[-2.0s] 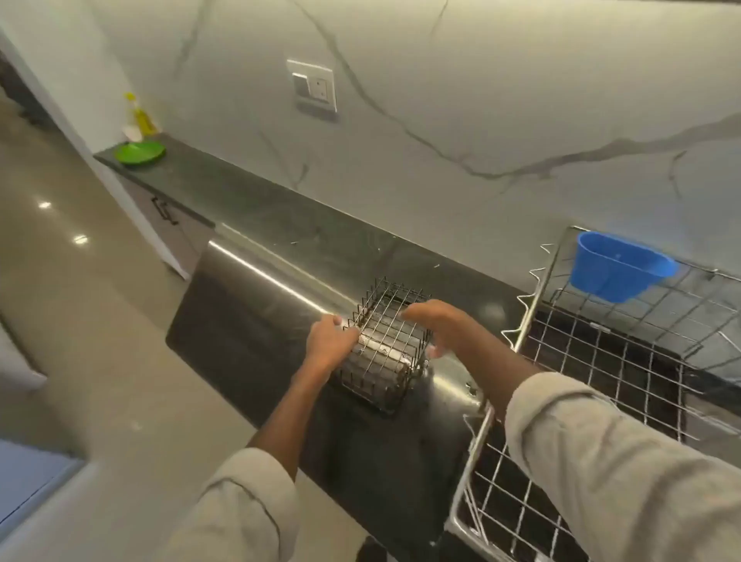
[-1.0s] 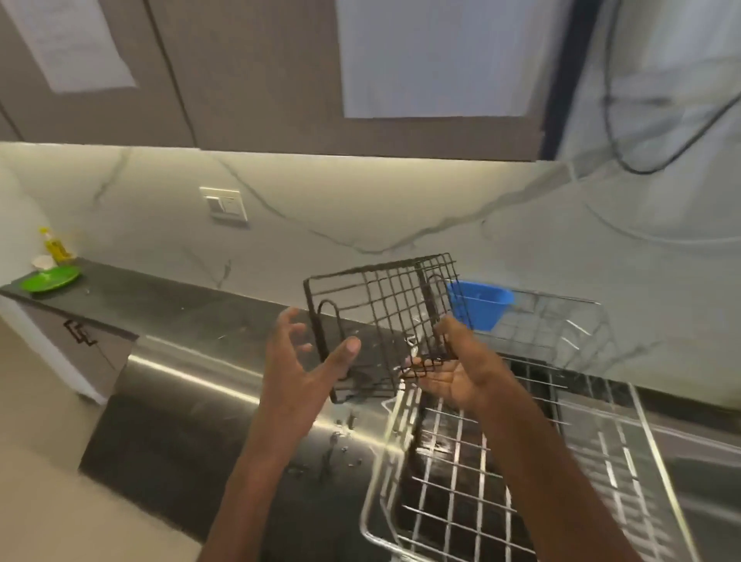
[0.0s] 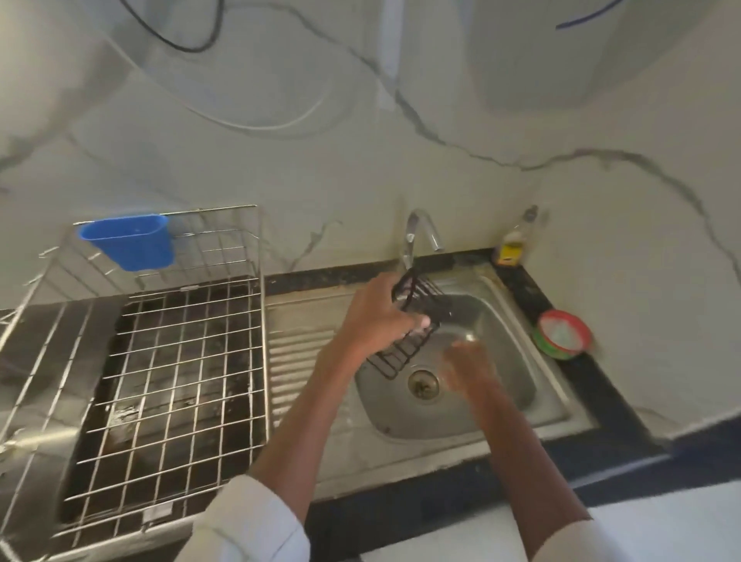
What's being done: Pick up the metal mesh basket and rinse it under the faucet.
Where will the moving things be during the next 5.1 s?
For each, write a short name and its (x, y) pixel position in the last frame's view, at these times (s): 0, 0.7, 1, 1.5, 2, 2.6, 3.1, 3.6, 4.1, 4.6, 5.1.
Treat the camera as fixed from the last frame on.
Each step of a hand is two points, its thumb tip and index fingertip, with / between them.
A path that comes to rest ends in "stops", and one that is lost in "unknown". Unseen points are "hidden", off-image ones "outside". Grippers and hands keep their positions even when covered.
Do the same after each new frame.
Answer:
black wire mesh basket: (408, 324) (423, 325) (439, 307) (434, 314) (434, 314) (418, 302) (407, 312) (433, 301) (411, 304) (451, 305) (464, 309)
left hand: (430, 326)/(411, 290) (435, 286)/(437, 287) (422, 264)/(415, 268) (398, 272)/(401, 280) (430, 337)/(405, 315) (442, 327)/(413, 292) (413, 336)/(385, 301) (410, 301)/(413, 264) (378, 320)/(371, 278) (410, 293)/(419, 284) (416, 313)/(417, 287)
right hand: (441, 357)/(446, 349) (456, 284)/(445, 295) (459, 274)/(461, 286) (455, 292)/(461, 309) (443, 293)/(449, 306) (436, 296)/(426, 310) (427, 286)/(416, 267) (464, 300)/(459, 265) (442, 299)/(433, 255) (468, 304)/(472, 268) (470, 303)/(488, 270)

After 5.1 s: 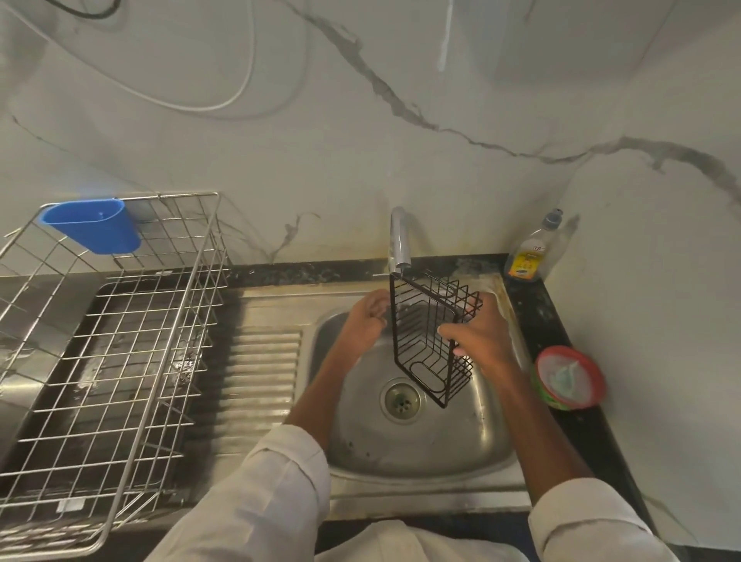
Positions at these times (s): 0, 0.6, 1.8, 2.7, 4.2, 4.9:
black wire mesh basket: (432, 336) (430, 330) (364, 325) (378, 327) (393, 325) (396, 331)
left hand: (379, 330)/(388, 299) (383, 320)/(387, 295) (331, 345)/(318, 326) (378, 359)/(346, 320) (363, 336)/(361, 289) (354, 324)/(364, 315)
right hand: (438, 331)/(472, 290) (443, 332)/(473, 285) (400, 308)/(386, 273) (419, 292)/(410, 274) (433, 315)/(431, 292) (435, 336)/(439, 289)

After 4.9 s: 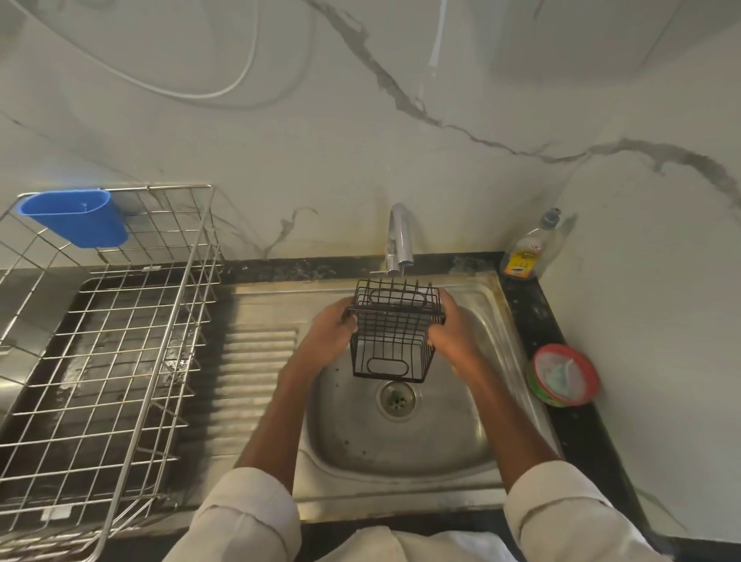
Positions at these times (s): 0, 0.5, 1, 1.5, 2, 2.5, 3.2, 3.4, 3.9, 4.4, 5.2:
black wire mesh basket: (396, 329) (441, 327) (435, 348) (403, 379) (396, 369) (370, 350) (363, 327) (359, 322) (376, 314) (417, 330) (447, 335)
left hand: (353, 322)/(363, 313) (396, 296)/(405, 289) (395, 315)/(401, 308) (389, 330)/(388, 342) (375, 309)/(343, 322) (356, 318)/(315, 311) (372, 351)/(325, 324) (372, 350)/(321, 326) (355, 343)/(334, 305) (380, 309)/(383, 283) (393, 366)/(404, 387)
right hand: (435, 335)/(439, 287) (464, 347)/(485, 294) (451, 338)/(479, 301) (451, 329)/(451, 365) (433, 321)/(408, 365) (408, 298)/(377, 327) (387, 269)/(363, 282) (387, 268)/(371, 279) (418, 268)/(398, 280) (464, 316)/(460, 291) (439, 333)/(496, 319)

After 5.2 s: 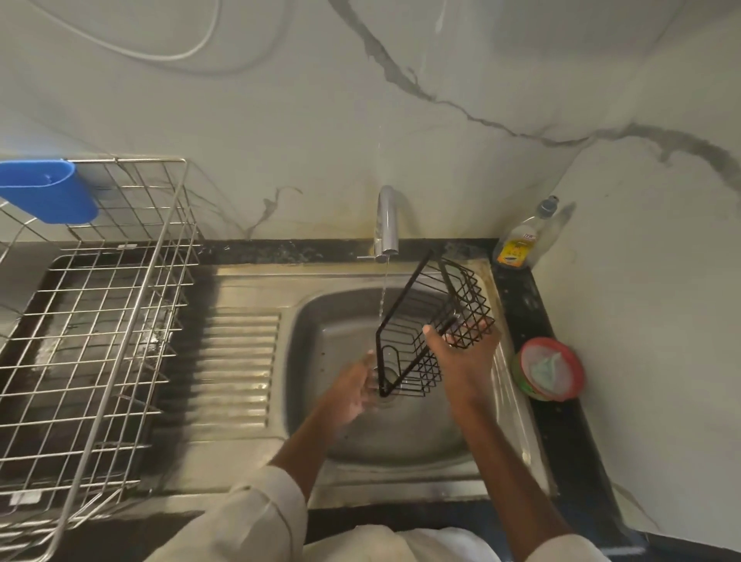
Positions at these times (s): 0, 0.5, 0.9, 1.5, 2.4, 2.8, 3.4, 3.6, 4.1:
black wire mesh basket: (432, 328) (422, 319) (406, 329) (422, 345) (408, 346) (398, 349) (353, 313) (349, 309) (381, 316)
left hand: (377, 356)/(387, 377) (378, 357)/(388, 367) (351, 344)/(361, 347) (374, 309)/(378, 330) (370, 308)/(385, 324) (359, 342)/(365, 307) (335, 355)/(311, 306) (343, 349)/(312, 308) (344, 322)/(349, 278)
right hand: (422, 327)/(484, 313) (415, 366)/(456, 334) (487, 303)/(449, 321) (451, 307)/(430, 327) (434, 337)/(441, 330) (435, 385)/(439, 315) (379, 304)/(366, 295) (366, 289)/(358, 284) (407, 343)/(410, 294)

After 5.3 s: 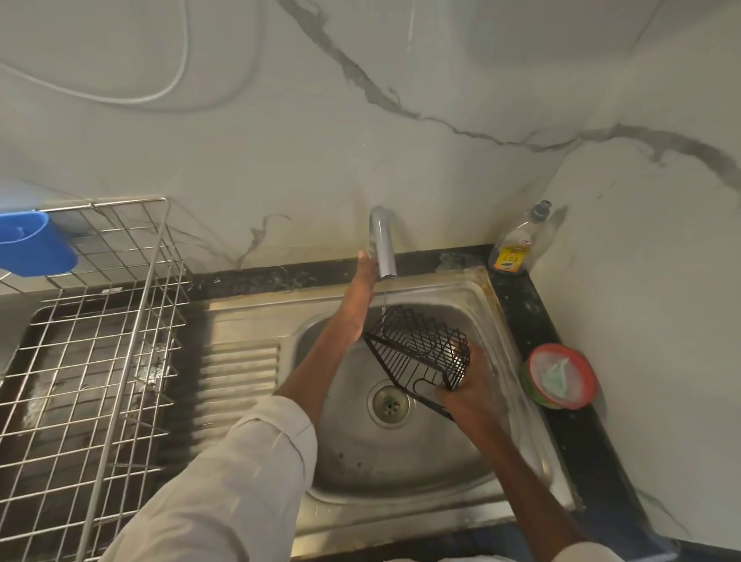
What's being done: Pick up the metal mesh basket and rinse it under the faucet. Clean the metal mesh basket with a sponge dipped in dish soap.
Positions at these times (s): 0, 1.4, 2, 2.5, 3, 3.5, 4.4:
black wire mesh basket: (419, 357) (409, 383) (468, 368) (476, 377) (462, 388) (458, 393) (445, 397)
pale green sponge: (557, 377) (557, 377) (552, 378) (537, 367) (554, 363) (561, 369) (559, 367)
left hand: (361, 253)/(372, 261) (337, 351)/(367, 356) (440, 323)/(457, 332) (447, 328)/(462, 339) (438, 342)/(454, 347) (431, 344)/(453, 350) (397, 335)/(439, 349)
right hand: (437, 393)/(457, 341) (469, 388)/(474, 371) (571, 375)/(575, 369) (540, 376)/(546, 357) (555, 360)/(557, 357) (555, 380)/(560, 358) (567, 376)/(563, 356)

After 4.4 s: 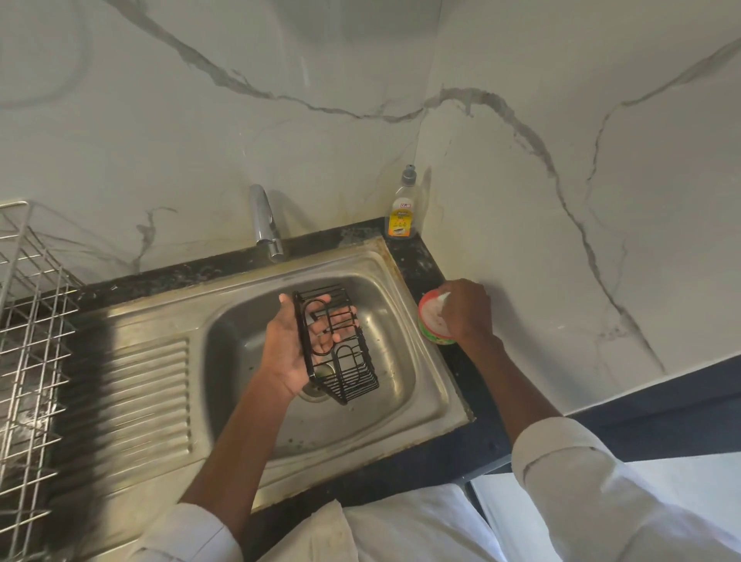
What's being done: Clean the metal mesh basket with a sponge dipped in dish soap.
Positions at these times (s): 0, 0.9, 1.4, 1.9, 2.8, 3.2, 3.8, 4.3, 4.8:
black wire mesh basket: (336, 344) (310, 360) (293, 357) (298, 357) (278, 354) (286, 349) (273, 349) (273, 343) (279, 338)
pale green sponge: (441, 305) (283, 305) (280, 341) (277, 312) (271, 345) (259, 314) (258, 291) (257, 299) (277, 287)
left hand: (280, 294)/(327, 304) (289, 318)/(321, 318) (279, 316)/(302, 309) (278, 316)/(312, 320) (249, 315)/(285, 312) (260, 317)/(287, 317) (265, 315)/(288, 317) (249, 315)/(286, 311) (228, 311)/(291, 308)
right hand: (445, 309)/(441, 294) (284, 303)/(286, 292) (293, 330)/(284, 321) (286, 312)/(277, 302) (284, 355)/(270, 345) (271, 311)/(260, 303) (265, 295)/(258, 286) (260, 299)/(253, 286) (284, 285)/(274, 277)

